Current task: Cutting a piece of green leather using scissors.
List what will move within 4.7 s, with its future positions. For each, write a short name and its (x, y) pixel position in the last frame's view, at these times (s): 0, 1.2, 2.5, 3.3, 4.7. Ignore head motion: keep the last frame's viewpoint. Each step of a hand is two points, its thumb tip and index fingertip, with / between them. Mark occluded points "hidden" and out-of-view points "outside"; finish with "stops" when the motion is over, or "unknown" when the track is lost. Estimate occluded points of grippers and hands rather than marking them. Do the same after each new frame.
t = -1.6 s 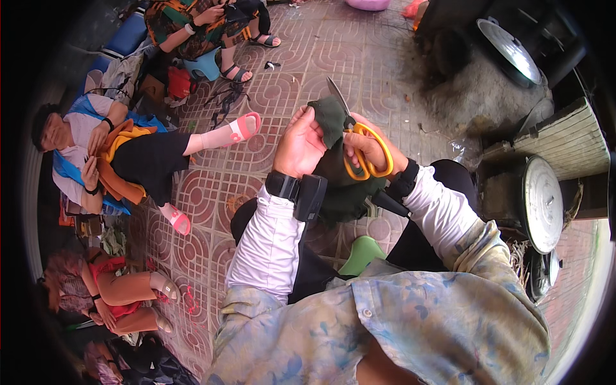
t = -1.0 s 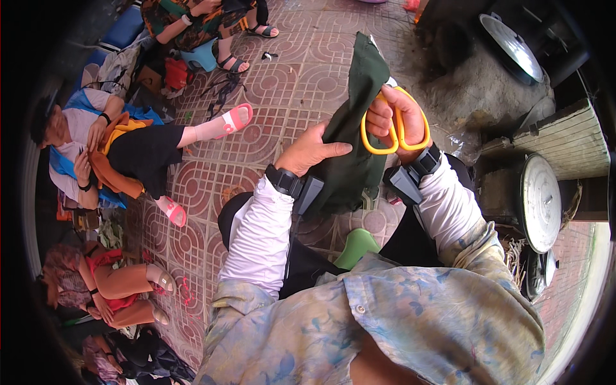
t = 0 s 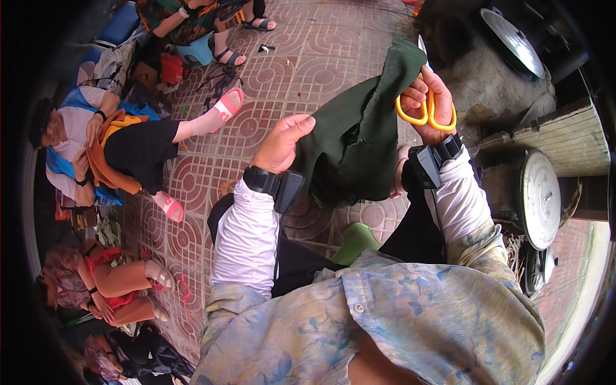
yellow-handled scissors: (427, 85) (415, 90) (404, 94) (407, 88) (393, 85)
dark green leather piece: (358, 133) (362, 129) (363, 127) (359, 133) (340, 139)
left hand: (309, 122)/(320, 120) (327, 114)/(328, 107) (351, 135)/(352, 130) (342, 133)/(343, 137) (310, 110)/(323, 106)
right hand: (426, 67)/(424, 78) (411, 72)/(412, 87) (397, 77)/(402, 102) (398, 72)/(404, 95) (380, 73)/(363, 67)

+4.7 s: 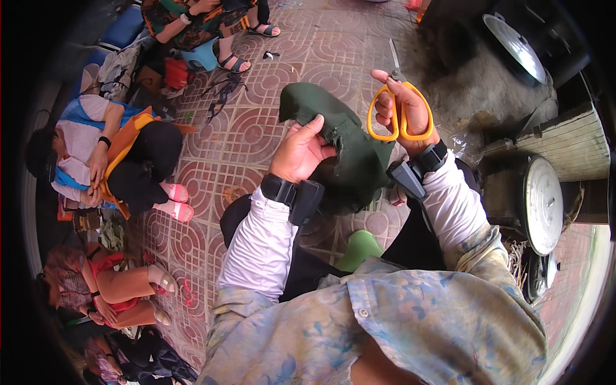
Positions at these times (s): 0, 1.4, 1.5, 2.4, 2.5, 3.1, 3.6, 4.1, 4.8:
yellow-handled scissors: (398, 91) (396, 181) (402, 189) (402, 188) (399, 191) (383, 216) (374, 222) (377, 214) (381, 209)
dark green leather piece: (346, 144) (354, 170) (359, 176) (348, 185) (345, 185) (349, 184) (352, 175) (350, 176) (351, 181)
left hand: (317, 116)/(329, 111) (325, 144)/(332, 140) (330, 150)/(339, 145) (309, 155)/(311, 154) (309, 154)/(310, 153) (315, 155)/(319, 154) (314, 154)/(323, 150) (329, 158)/(339, 156) (331, 159)/(346, 156)
right hand: (386, 79)/(369, 73) (385, 183)/(375, 176) (390, 188)/(380, 181) (392, 189)/(381, 181) (389, 192)/(379, 185) (373, 222)/(363, 213) (363, 228)/(355, 223) (369, 214)/(355, 214) (374, 206)/(366, 218)

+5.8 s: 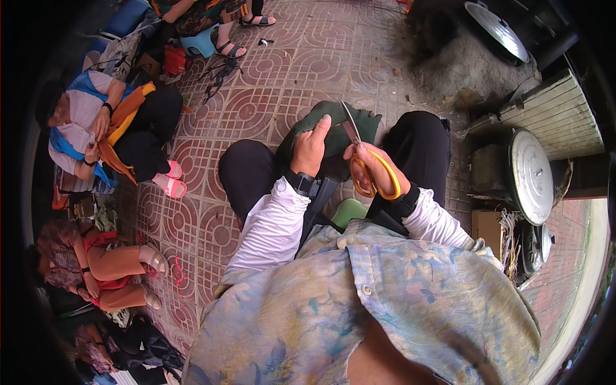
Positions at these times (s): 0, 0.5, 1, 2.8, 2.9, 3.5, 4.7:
left hand: (319, 116)/(327, 132) (320, 117)/(328, 116) (320, 118)/(325, 118) (318, 120)/(328, 121) (319, 121)/(329, 122) (310, 115)/(322, 114) (318, 117)/(327, 114)

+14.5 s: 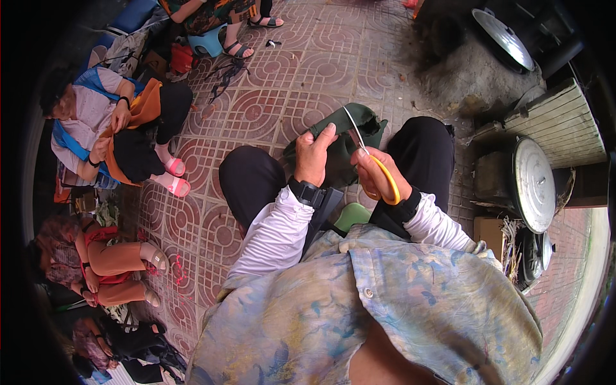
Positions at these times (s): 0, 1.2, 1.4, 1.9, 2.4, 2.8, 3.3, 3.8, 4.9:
yellow-handled scissors: (369, 156) (368, 162) (368, 158) (364, 158) (363, 160) (359, 170) (363, 162) (365, 160) (368, 158)
left hand: (329, 124)/(335, 125) (327, 130)/(333, 127) (326, 126)/(331, 125) (317, 123)/(324, 125) (324, 123)/(329, 128) (298, 115)/(306, 114) (321, 121)/(328, 129) (328, 127)/(330, 139) (329, 127)/(331, 131)
right hand: (360, 152)/(355, 166) (361, 159)/(352, 170) (360, 154)/(353, 169) (357, 156)/(347, 164) (354, 160)/(346, 163) (349, 171)/(346, 177) (355, 162)/(350, 170) (356, 158)/(356, 170) (362, 154)/(356, 168)

